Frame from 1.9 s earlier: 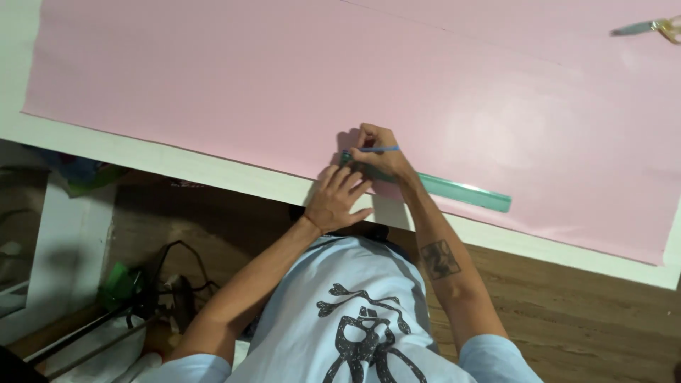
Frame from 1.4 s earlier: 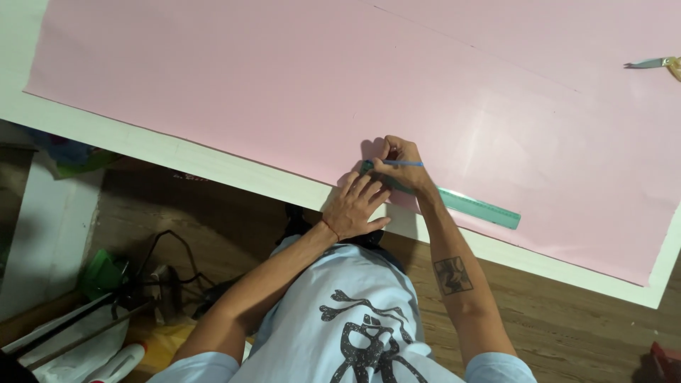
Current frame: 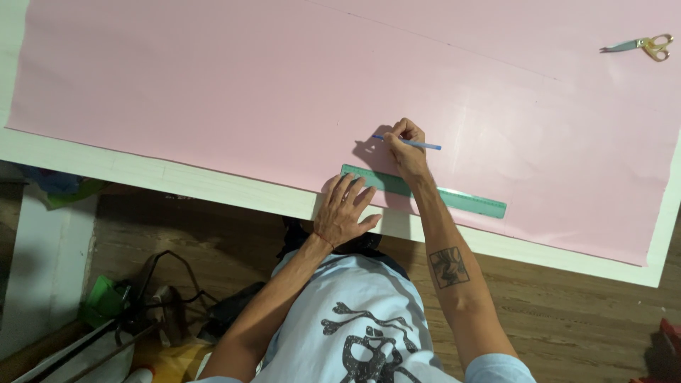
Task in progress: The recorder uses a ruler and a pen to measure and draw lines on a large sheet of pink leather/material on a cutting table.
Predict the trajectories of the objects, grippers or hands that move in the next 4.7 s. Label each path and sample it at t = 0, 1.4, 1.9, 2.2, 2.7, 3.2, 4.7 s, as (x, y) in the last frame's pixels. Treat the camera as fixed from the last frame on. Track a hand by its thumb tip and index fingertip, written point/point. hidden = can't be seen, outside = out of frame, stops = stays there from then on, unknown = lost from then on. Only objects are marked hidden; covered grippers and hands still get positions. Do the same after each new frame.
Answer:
green plastic ruler: (424, 193) (426, 194) (425, 195) (426, 195) (425, 197) (314, 188) (342, 153)
blue ballpoint pen: (408, 143) (380, 165) (377, 167) (378, 165) (379, 165) (454, 203) (456, 254)
left hand: (379, 216)/(371, 189) (379, 218)/(371, 195) (379, 218)/(371, 195) (378, 219)/(371, 195) (378, 218)/(371, 194) (300, 171)/(271, 124) (334, 195)/(345, 123)
right hand: (385, 134)/(396, 139) (357, 165)/(369, 164) (355, 166)/(368, 166) (356, 165)/(369, 164) (357, 160)/(369, 161) (436, 188)/(441, 187) (444, 234)/(449, 233)

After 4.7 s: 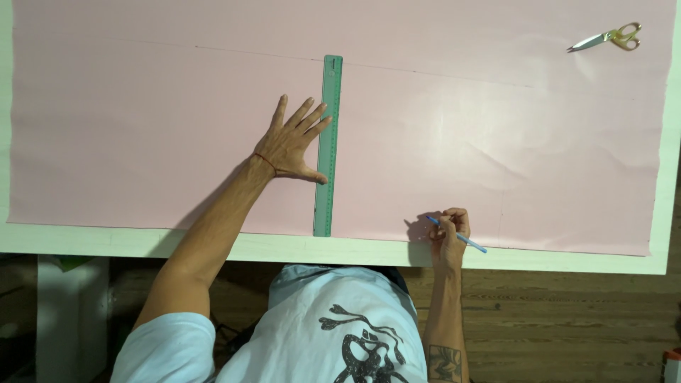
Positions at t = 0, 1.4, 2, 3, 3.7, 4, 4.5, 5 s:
blue ballpoint pen: (456, 234) (457, 226) (458, 226) (456, 224) (457, 221) (421, 152) (374, 79) (370, 156)
right hand: (442, 216)/(447, 214) (442, 210)/(447, 208) (442, 209)/(447, 207) (442, 208)/(446, 206) (441, 204)/(446, 203) (410, 140)/(415, 139) (367, 70)/(371, 72) (363, 148)/(367, 148)

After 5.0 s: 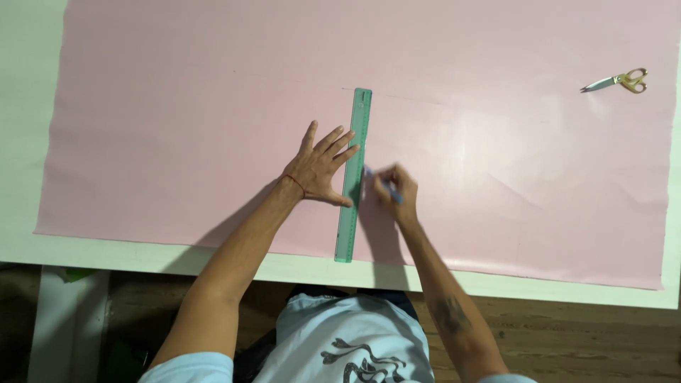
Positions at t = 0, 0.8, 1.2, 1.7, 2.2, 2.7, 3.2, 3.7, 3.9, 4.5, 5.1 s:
green plastic ruler: (353, 176) (304, 190) (237, 191) (272, 192) (348, 193) (354, 192) (345, 183) (345, 184) (346, 183) (352, 182) (378, 192)
blue ballpoint pen: (383, 184) (423, 296) (411, 271) (425, 259) (436, 263) (449, 238) (439, 231) (438, 231) (440, 231) (445, 230) (473, 218)
left hand: (351, 210)/(354, 145) (305, 213)/(285, 165) (240, 217)/(213, 192) (258, 232)/(247, 202) (332, 236)/(321, 200) (330, 236)/(319, 195) (320, 226)/(307, 184) (320, 226)/(306, 184) (321, 226)/(307, 184) (325, 227)/(315, 183) (347, 242)/(339, 198)
right hand: (377, 176)/(380, 176) (419, 279)/(416, 272) (399, 273)/(402, 266) (420, 270)/(418, 262) (421, 261)/(429, 248) (427, 236)/(442, 214) (417, 226)/(431, 204) (415, 227)/(430, 204) (416, 226)/(432, 204) (424, 225)/(439, 203) (490, 210)/(457, 198)

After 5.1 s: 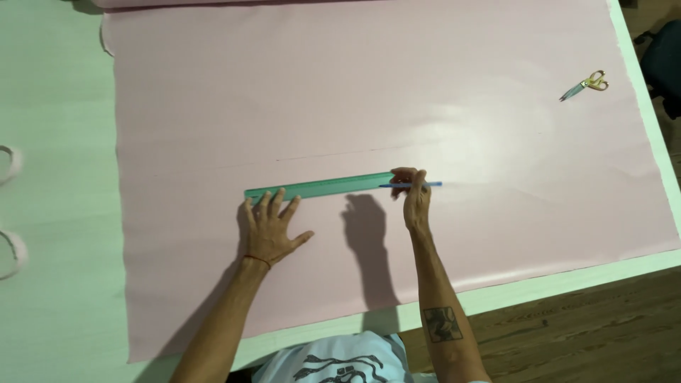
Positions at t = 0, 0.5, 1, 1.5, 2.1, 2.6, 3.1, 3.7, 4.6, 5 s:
green plastic ruler: (328, 186) (354, 183) (358, 176) stops
blue ballpoint pen: (411, 185) (307, 167) (306, 166) (307, 163) (318, 139) (325, 141) (331, 138) (331, 138) (301, 163) (301, 162)
left hand: (311, 236)/(296, 199) (335, 239)/(315, 204) (338, 231)/(319, 199) (337, 229)/(319, 195) (338, 230)/(323, 194) (338, 228)/(323, 189) (339, 224)/(320, 184) (339, 222)/(319, 183) (342, 223)/(321, 194) (342, 223)/(320, 194)
right hand: (420, 173)/(395, 174) (289, 169)/(292, 166) (284, 173)/(296, 169) (286, 171)/(297, 167) (298, 137)/(304, 137) (309, 142)/(312, 141) (315, 136)/(318, 137) (315, 136)/(318, 136) (284, 168)/(294, 164) (284, 168)/(294, 164)

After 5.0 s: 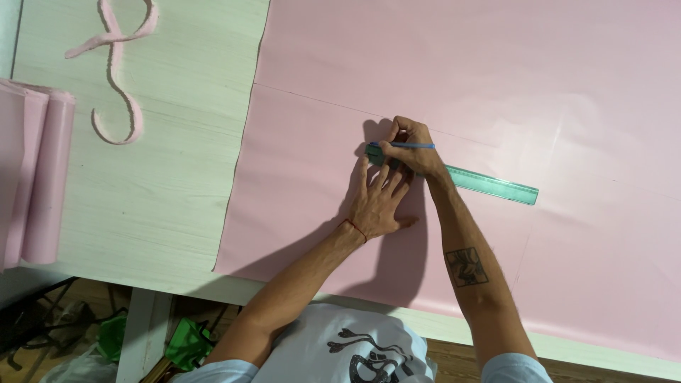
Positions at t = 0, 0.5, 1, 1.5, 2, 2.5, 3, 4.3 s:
green plastic ruler: (452, 176) (453, 176) (447, 173) (414, 216) (354, 217) (378, 199) (380, 197) (384, 199)
blue ballpoint pen: (402, 145) (404, 146) (418, 141) (493, 211) (453, 272) (447, 253) (452, 250) (488, 237)
left hand: (417, 222)/(402, 182) (418, 220)/(405, 180) (409, 220)/(404, 178) (384, 259)/(374, 215) (321, 239)/(318, 218) (336, 217)/(339, 200) (338, 215)/(340, 196) (343, 219)/(345, 195)
right hand: (380, 144)/(393, 143) (382, 144)/(395, 143) (397, 131)/(405, 135) (489, 193)/(473, 190) (443, 260)/(454, 249) (444, 242)/(453, 225) (444, 237)/(455, 222) (497, 226)/(479, 214)

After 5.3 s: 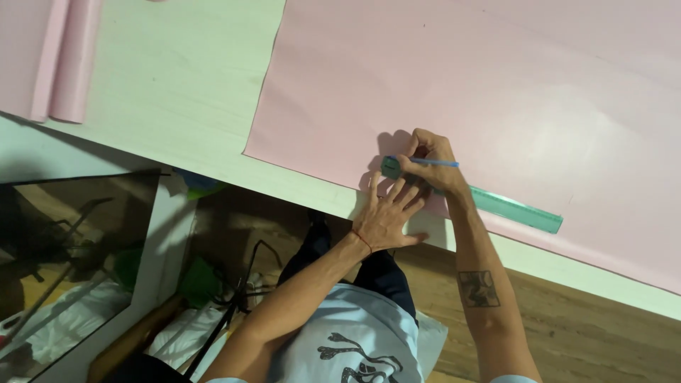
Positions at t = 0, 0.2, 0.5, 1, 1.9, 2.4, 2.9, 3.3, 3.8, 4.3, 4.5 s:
blue ballpoint pen: (427, 161) (425, 160) (426, 161) (465, 171) (430, 163) (426, 168) (426, 168) (444, 154) (459, 144) stops
left hand: (425, 240)/(419, 198) (425, 239)/(420, 197) (425, 239)/(421, 198) (425, 243)/(425, 196) (426, 240)/(425, 193) (428, 241)/(422, 201) (428, 242)/(421, 201) (429, 239)/(425, 197) (432, 233)/(428, 188) stops
right hand: (398, 157)/(413, 157) (398, 155)/(413, 156) (399, 154)/(415, 155) (453, 169)/(458, 177) (404, 160)/(413, 158) (398, 162)/(415, 162) (399, 162)/(415, 163) (414, 147)/(426, 150) (434, 133)/(447, 138) stops

